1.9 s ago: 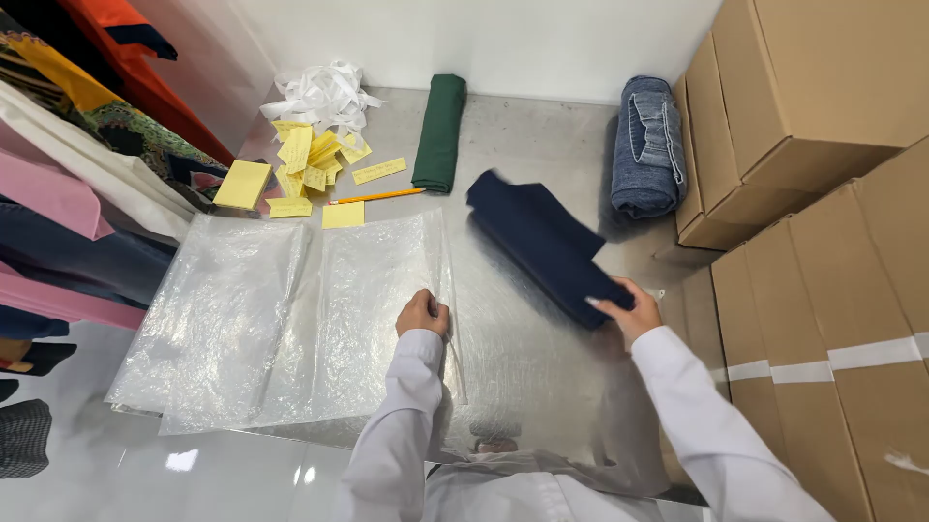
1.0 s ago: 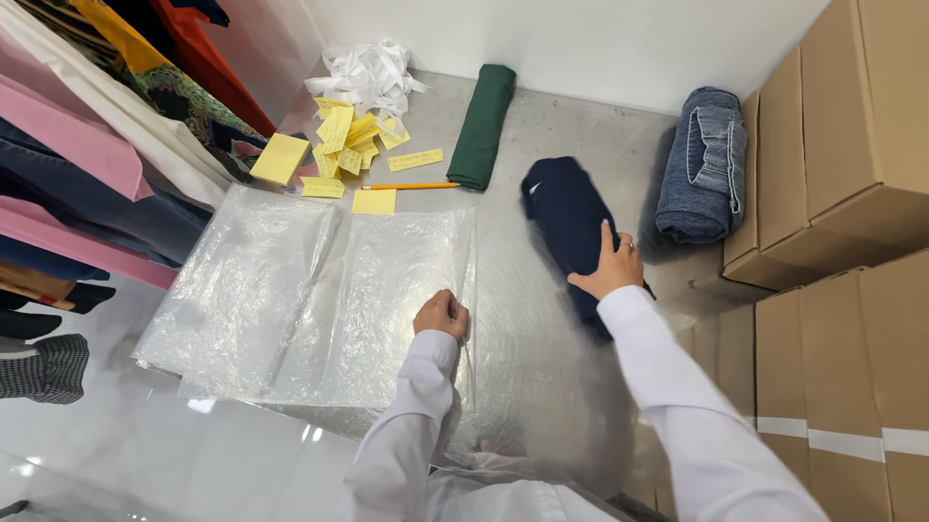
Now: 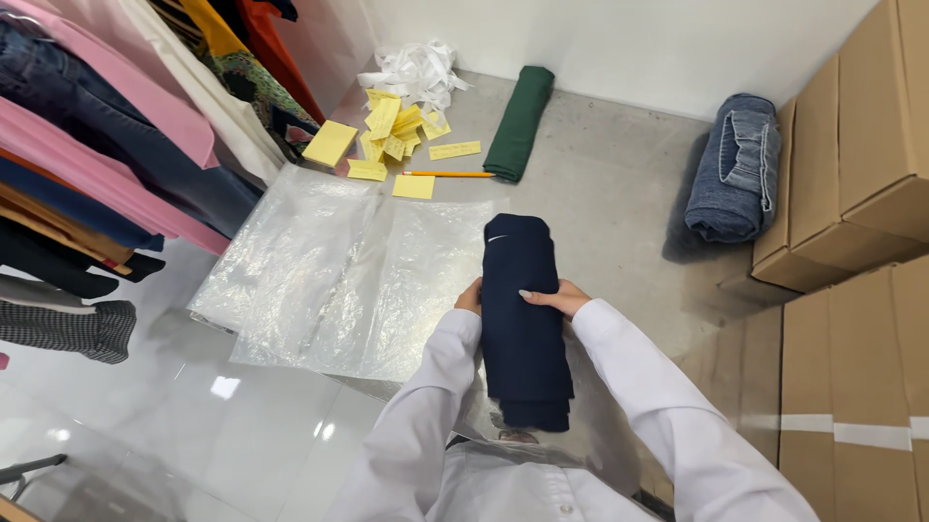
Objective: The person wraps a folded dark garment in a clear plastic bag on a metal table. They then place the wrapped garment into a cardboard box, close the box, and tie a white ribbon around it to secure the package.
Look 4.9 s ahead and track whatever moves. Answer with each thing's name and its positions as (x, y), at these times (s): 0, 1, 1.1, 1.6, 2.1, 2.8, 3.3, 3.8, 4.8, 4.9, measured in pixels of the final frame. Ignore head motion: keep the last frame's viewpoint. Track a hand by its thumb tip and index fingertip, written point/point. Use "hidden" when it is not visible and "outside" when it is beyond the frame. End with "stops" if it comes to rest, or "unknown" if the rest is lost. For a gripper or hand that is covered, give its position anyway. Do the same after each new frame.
rolled navy garment: (524, 319) (554, 312) (547, 327) (531, 313) (488, 282) (590, 267) (589, 264) (588, 248) (560, 278) (558, 280)
clear plastic bag: (377, 290) (381, 289) (377, 288) (395, 286) (412, 276) (554, 233) (573, 242) (596, 260) (563, 288) (564, 289)
left hand: (495, 295)/(494, 291) (492, 280)/(483, 289) (478, 272)/(473, 283) (509, 283)/(508, 275) (529, 294)/(511, 307) (634, 309)/(610, 316) (539, 312)/(520, 293) (571, 366)/(568, 351) (496, 297)/(486, 310) (503, 300)/(491, 313)
right hand: (515, 295)/(529, 282) (533, 288)/(550, 252) (517, 301)/(531, 267) (490, 268)/(498, 266) (460, 237)/(466, 230) (606, 219)/(596, 220) (620, 214)/(606, 218) (624, 221)/(599, 228) (563, 271)/(563, 278) (544, 274)/(549, 287)

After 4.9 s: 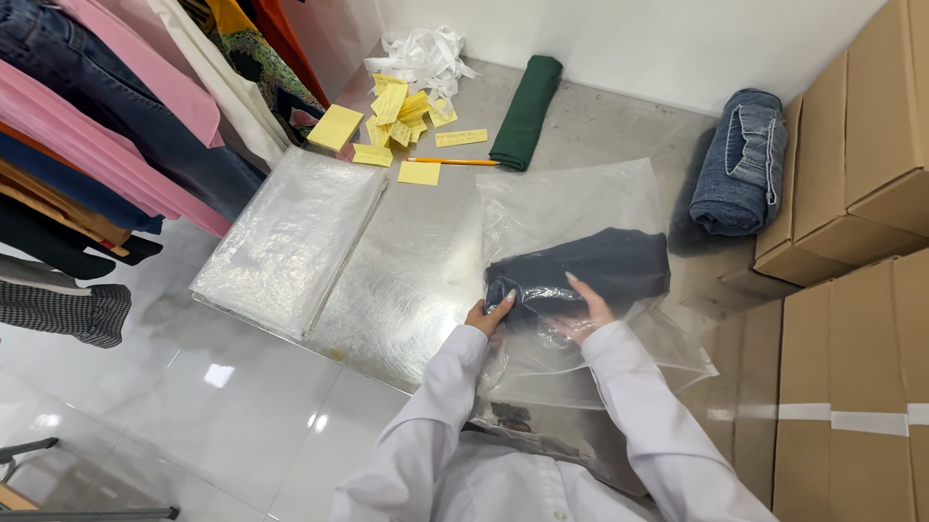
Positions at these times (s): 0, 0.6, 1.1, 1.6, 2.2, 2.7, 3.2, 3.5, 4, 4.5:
rolled navy garment: (578, 274) (572, 236) (581, 230) (584, 215) (579, 201) (575, 190) (566, 195) (567, 197) (540, 199) (533, 185)
clear plastic bag: (584, 284) (587, 277) (592, 271) (600, 266) (595, 262) (592, 261) (595, 266) (596, 268) (565, 274) (560, 268)
left hand: (520, 293)/(505, 306) (543, 320)/(519, 317) (527, 275)/(510, 279) (527, 257)/(515, 274) (535, 272)/(519, 277) (514, 253)/(514, 268) (528, 276)/(518, 279) (515, 254)/(506, 263) (491, 264)/(478, 271) (492, 263)/(477, 264)
right hand: (566, 267)/(568, 282) (561, 230)/(554, 239) (611, 221)/(630, 250) (597, 229)/(614, 239) (578, 207)/(602, 217) (576, 202)/(590, 208) (565, 218)/(578, 220) (565, 220)/(579, 220) (533, 230)/(530, 220) (516, 250)/(520, 215)

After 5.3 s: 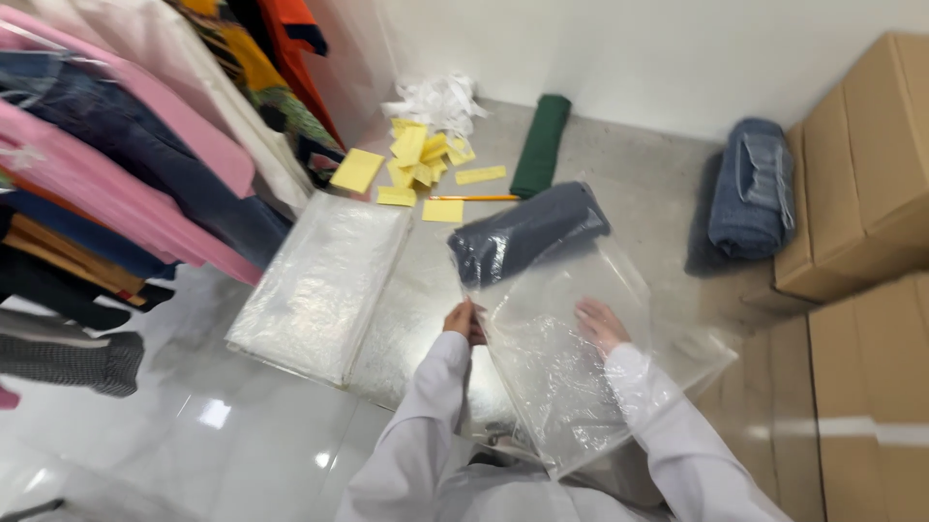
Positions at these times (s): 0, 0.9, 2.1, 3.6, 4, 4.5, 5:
rolled navy garment: (528, 232) (527, 244) (505, 287) (535, 238) (530, 249) (548, 227) (535, 237)
clear plastic bag: (566, 319) (556, 334) (519, 373) (536, 327) (533, 329) (550, 252) (535, 246)
left hand: (472, 297)/(479, 304) (466, 296)/(462, 305) (428, 472)/(426, 468) (454, 260)/(453, 263) (445, 273)/(441, 274) (464, 172)/(464, 177) (445, 186)/(444, 190)
right hand: (580, 319)/(587, 295) (722, 400)/(729, 398) (647, 471)/(650, 466) (625, 282)/(624, 287) (634, 304)/(636, 305) (675, 209)/(676, 214) (667, 245)/(668, 247)

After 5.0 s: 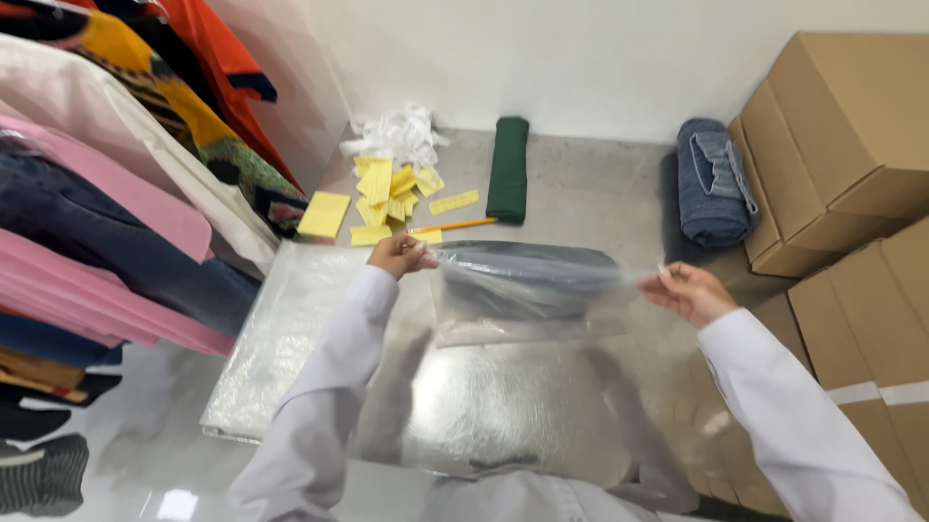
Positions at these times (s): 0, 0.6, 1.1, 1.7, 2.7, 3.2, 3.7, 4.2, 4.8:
rolled navy garment: (528, 281) (516, 326) (518, 336) (517, 356) (522, 376) (523, 367) (525, 361) (518, 351) (521, 319)
clear plastic bag: (530, 290) (522, 356) (524, 366) (520, 383) (519, 391) (527, 386) (529, 382) (522, 370) (524, 320)
left hand: (426, 242)/(425, 244) (425, 357)/(420, 360) (430, 361)/(425, 366) (426, 386)/(424, 387) (444, 375)/(429, 365) (464, 344)/(443, 334) (467, 335)/(427, 345) (468, 322)/(441, 325) (445, 269)/(429, 259)
right hand: (659, 272)/(659, 272) (625, 364)/(622, 369) (617, 390)/(620, 393) (619, 389)/(621, 378) (627, 420)/(622, 397) (599, 373)/(605, 362) (599, 354)/(621, 350) (590, 328)/(606, 322) (611, 278)/(630, 258)

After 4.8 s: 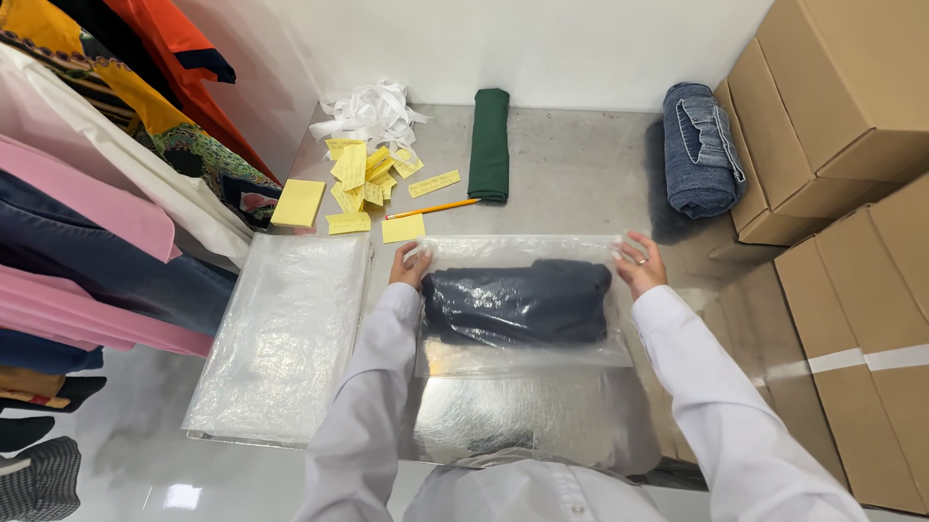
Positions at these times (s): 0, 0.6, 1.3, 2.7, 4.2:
rolled navy garment: (517, 303) (521, 288) (515, 265) stops
clear plastic bag: (521, 304) (525, 295) (515, 281) (519, 288) (520, 295)
left hand: (434, 254)/(416, 244) (462, 275)/(445, 274) (520, 279)/(495, 242) (493, 336)/(504, 312) (438, 331)/(432, 315)
right hand: (611, 256)/(631, 234) (594, 269)/(607, 273) (540, 279)/(556, 237) (552, 335)/(532, 318) (618, 323)/(621, 307)

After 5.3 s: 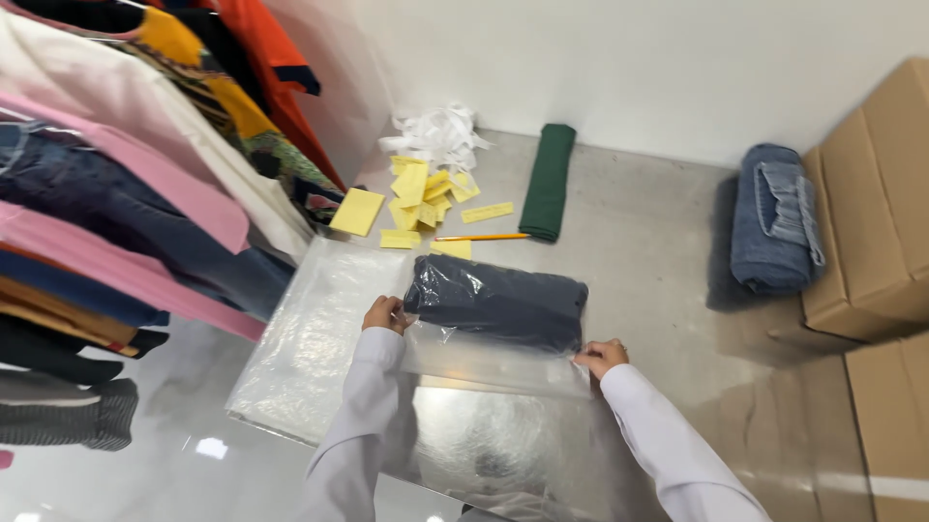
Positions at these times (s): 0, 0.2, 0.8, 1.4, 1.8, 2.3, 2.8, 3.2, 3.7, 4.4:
rolled navy garment: (496, 303) (493, 298) (431, 300) (370, 290) (360, 290) stops
clear plastic bag: (495, 323) (490, 317) (432, 322) (378, 313) (366, 303) stops
flat brown cardboard box: (903, 167) (903, 167) (903, 167) (903, 167) (903, 167) (903, 167) (903, 167) outside outside (723, 178)
left hand: (408, 318)/(403, 308) (404, 310)/(400, 296) (347, 339)/(334, 333) (311, 323)/(285, 301) (363, 262)/(363, 256) (560, 236)/(561, 237) (672, 245)/(670, 247) (660, 259)/(659, 263) (643, 236)/(643, 241) (628, 271)/(565, 256)
right hand: (573, 358)/(581, 354) (559, 350)/(569, 349) (526, 336)/(533, 337) (482, 327)/(487, 315) (586, 343)/(590, 337) (905, 324)/(885, 308) outside/(895, 279) outside/(905, 286) outside/(904, 255) (626, 280)/(610, 278)

